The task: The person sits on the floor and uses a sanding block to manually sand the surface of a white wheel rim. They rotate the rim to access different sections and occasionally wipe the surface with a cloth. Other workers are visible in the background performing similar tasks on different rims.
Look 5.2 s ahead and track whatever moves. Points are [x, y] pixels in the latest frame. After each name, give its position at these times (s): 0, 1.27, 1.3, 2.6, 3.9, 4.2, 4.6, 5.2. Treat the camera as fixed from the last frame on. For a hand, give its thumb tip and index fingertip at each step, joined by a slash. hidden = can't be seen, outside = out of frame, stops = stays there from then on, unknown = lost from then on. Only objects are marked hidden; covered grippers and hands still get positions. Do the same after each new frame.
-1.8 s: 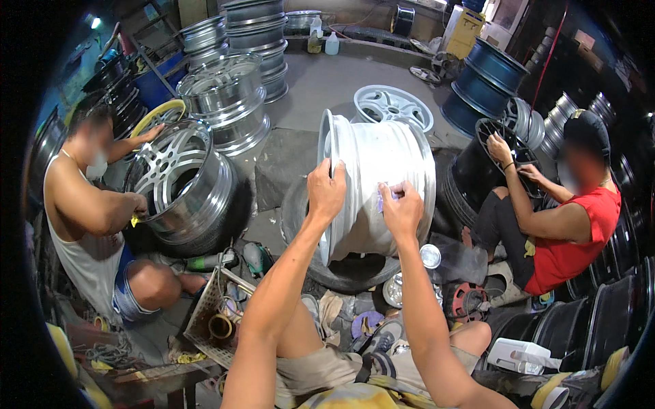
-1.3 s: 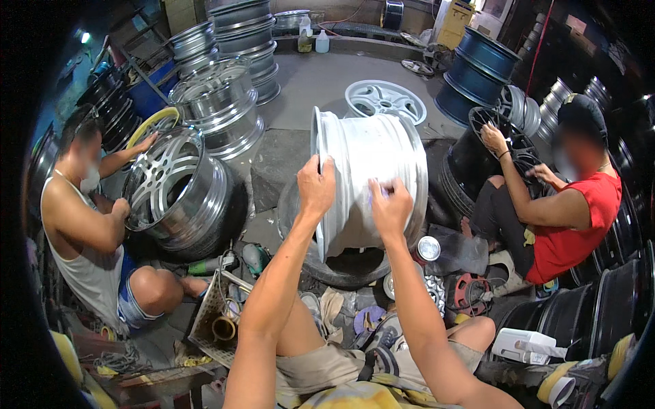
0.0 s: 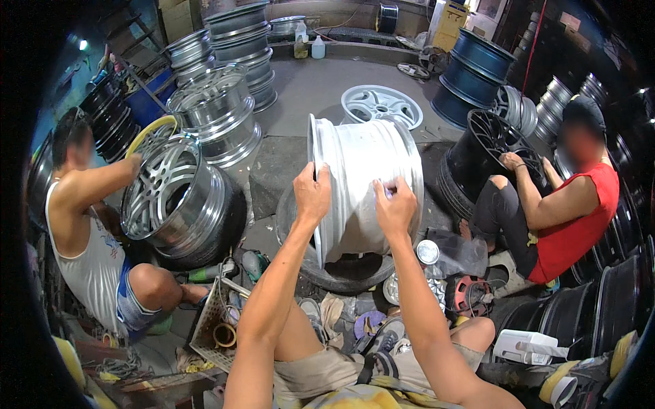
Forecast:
small purple sanding pad: [388, 189] [389, 179] [389, 176] [389, 201] [405, 289] [398, 289] [393, 294] [389, 298]
beige wiping cloth: [332, 315] [332, 315] [332, 315] [332, 315] [326, 317] [324, 329] [343, 271] [356, 129]
left hand: [324, 165]/[319, 177] [326, 164]/[320, 177] [327, 163]/[321, 177] [321, 165]/[319, 174] [333, 339]/[330, 327] [329, 335]/[325, 324] [339, 249]/[341, 235] [369, 152]/[357, 135]
right hand: [378, 184]/[388, 192] [376, 179]/[386, 188] [376, 172]/[386, 180] [376, 192]/[386, 199] [401, 288]/[413, 284] [393, 293]/[404, 289] [391, 298]/[398, 291] [390, 301]/[396, 295]

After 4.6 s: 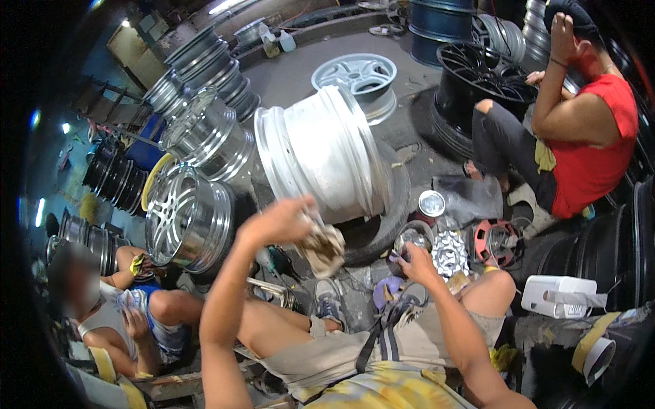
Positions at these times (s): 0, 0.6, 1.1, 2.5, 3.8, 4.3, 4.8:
small purple sanding pad: [399, 256] [397, 261] [396, 264] [403, 271] [401, 271] [378, 230] [335, 163]
beige wiping cloth: [321, 243] [301, 105] [356, 216] [350, 278] stops
left hand: [307, 223]/[310, 209] [321, 121]/[307, 110] [339, 250]/[347, 229] [335, 175]/[315, 155] [329, 174]/[317, 154] [331, 178]/[328, 170] [303, 151]/[263, 141]
right hand: [397, 260]/[404, 252] [398, 264]/[404, 257] [393, 266]/[399, 261] [397, 279]/[403, 266] [394, 275]/[406, 270] [380, 241]/[378, 225] [339, 179]/[334, 160]

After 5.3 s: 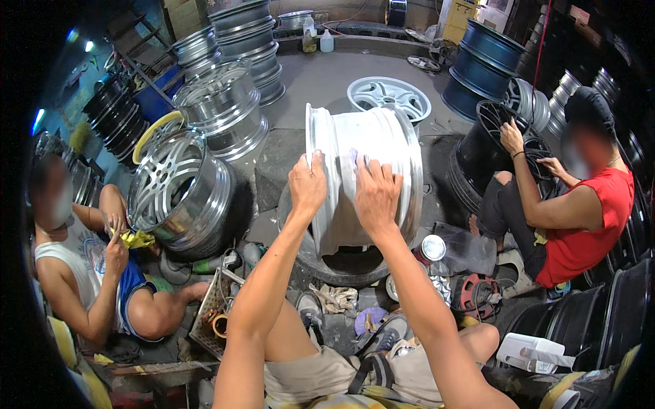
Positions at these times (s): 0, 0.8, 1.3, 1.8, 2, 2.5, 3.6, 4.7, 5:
small purple sanding pad: [354, 158] [354, 182] [360, 172] [370, 173] [368, 168] [393, 205] [384, 192] [382, 189] [369, 172]
left hand: [318, 151]/[316, 164] [316, 154]/[314, 164] [319, 154]/[317, 165] [320, 156]/[317, 169] [318, 155]/[317, 169] [344, 172]/[350, 151] [355, 194]/[366, 171] [351, 199]/[358, 189] [316, 151]/[308, 139]
right hand: [362, 180]/[363, 162] [358, 198]/[359, 179] [364, 188]/[364, 170] [369, 189]/[370, 173] [371, 182]/[371, 167] [392, 223]/[395, 204] [383, 204]/[385, 191] [383, 204]/[382, 188] [372, 186]/[368, 169]

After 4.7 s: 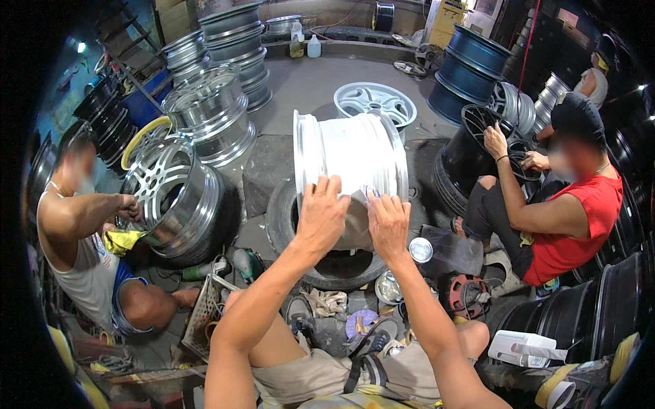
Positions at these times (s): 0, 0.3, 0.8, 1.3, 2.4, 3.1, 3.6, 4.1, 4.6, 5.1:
small purple sanding pad: [369, 193] [357, 177] [362, 200] [351, 171] [355, 166] [356, 153] [358, 179] [363, 189] [362, 167] [350, 149]
left hand: [339, 204]/[347, 194] [305, 157]/[298, 145] [305, 157]/[304, 169] [309, 158]/[308, 171] [307, 158]/[306, 171] [309, 156]/[308, 168] [307, 159]/[306, 172] [307, 160]/[306, 172] [308, 158]/[307, 173] [313, 157]/[311, 172]
right hand: [371, 208]/[370, 193] [360, 191]/[356, 174] [373, 210]/[363, 193] [358, 189]/[352, 173] [355, 177]/[354, 166] [357, 169]/[356, 152] [359, 189]/[358, 175] [362, 196]/[361, 190] [366, 179]/[363, 168] [353, 160]/[351, 150]

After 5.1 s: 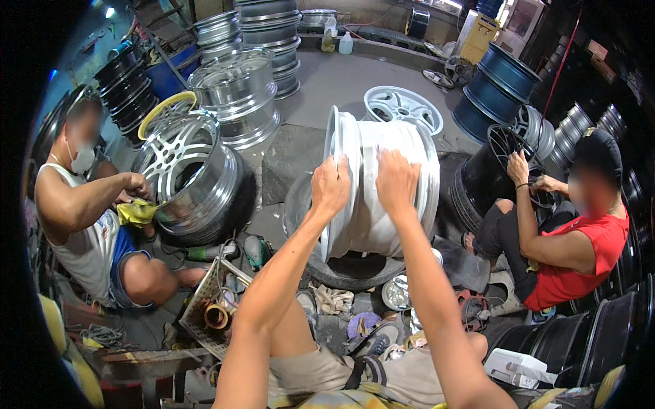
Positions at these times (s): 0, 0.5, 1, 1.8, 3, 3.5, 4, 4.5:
small purple sanding pad: [382, 153] [375, 149] [373, 153] [377, 145] [389, 181] [376, 285] hidden hidden
right hand: [383, 164]/[382, 154] [377, 157]/[375, 151] [374, 157]/[373, 155] [378, 156]/[376, 150] [394, 193]/[389, 181] [381, 296]/[378, 289] [328, 310]/[331, 294] [345, 300]/[349, 290]

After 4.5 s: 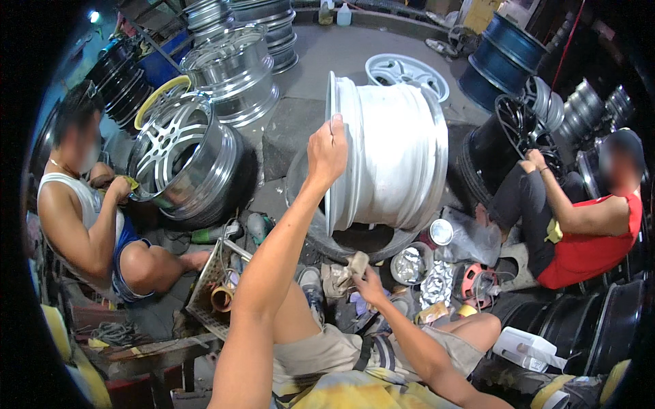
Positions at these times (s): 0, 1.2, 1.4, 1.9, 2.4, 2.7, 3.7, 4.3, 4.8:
beige wiping cloth: [345, 274] [386, 156] [374, 204] [350, 300] stops
dark sandpaper sheet: hidden hidden hidden hidden [377, 292] [373, 276] [402, 228] [404, 227] [408, 218]
left hand: [340, 115]/[342, 131] [342, 119]/[344, 136] [342, 117]/[344, 132] [338, 112]/[340, 131] [340, 113]/[340, 134] [341, 122]/[330, 113] [397, 226]/[394, 224] [399, 231]/[390, 232] [404, 220]/[395, 227]
right hand: [354, 275]/[358, 264] [380, 116]/[376, 102] [388, 197]/[377, 183] [341, 319]/[336, 311] [377, 290]/[390, 276] [379, 276]/[387, 278] [397, 246]/[407, 231] [406, 240]/[399, 236] [416, 232]/[417, 229]

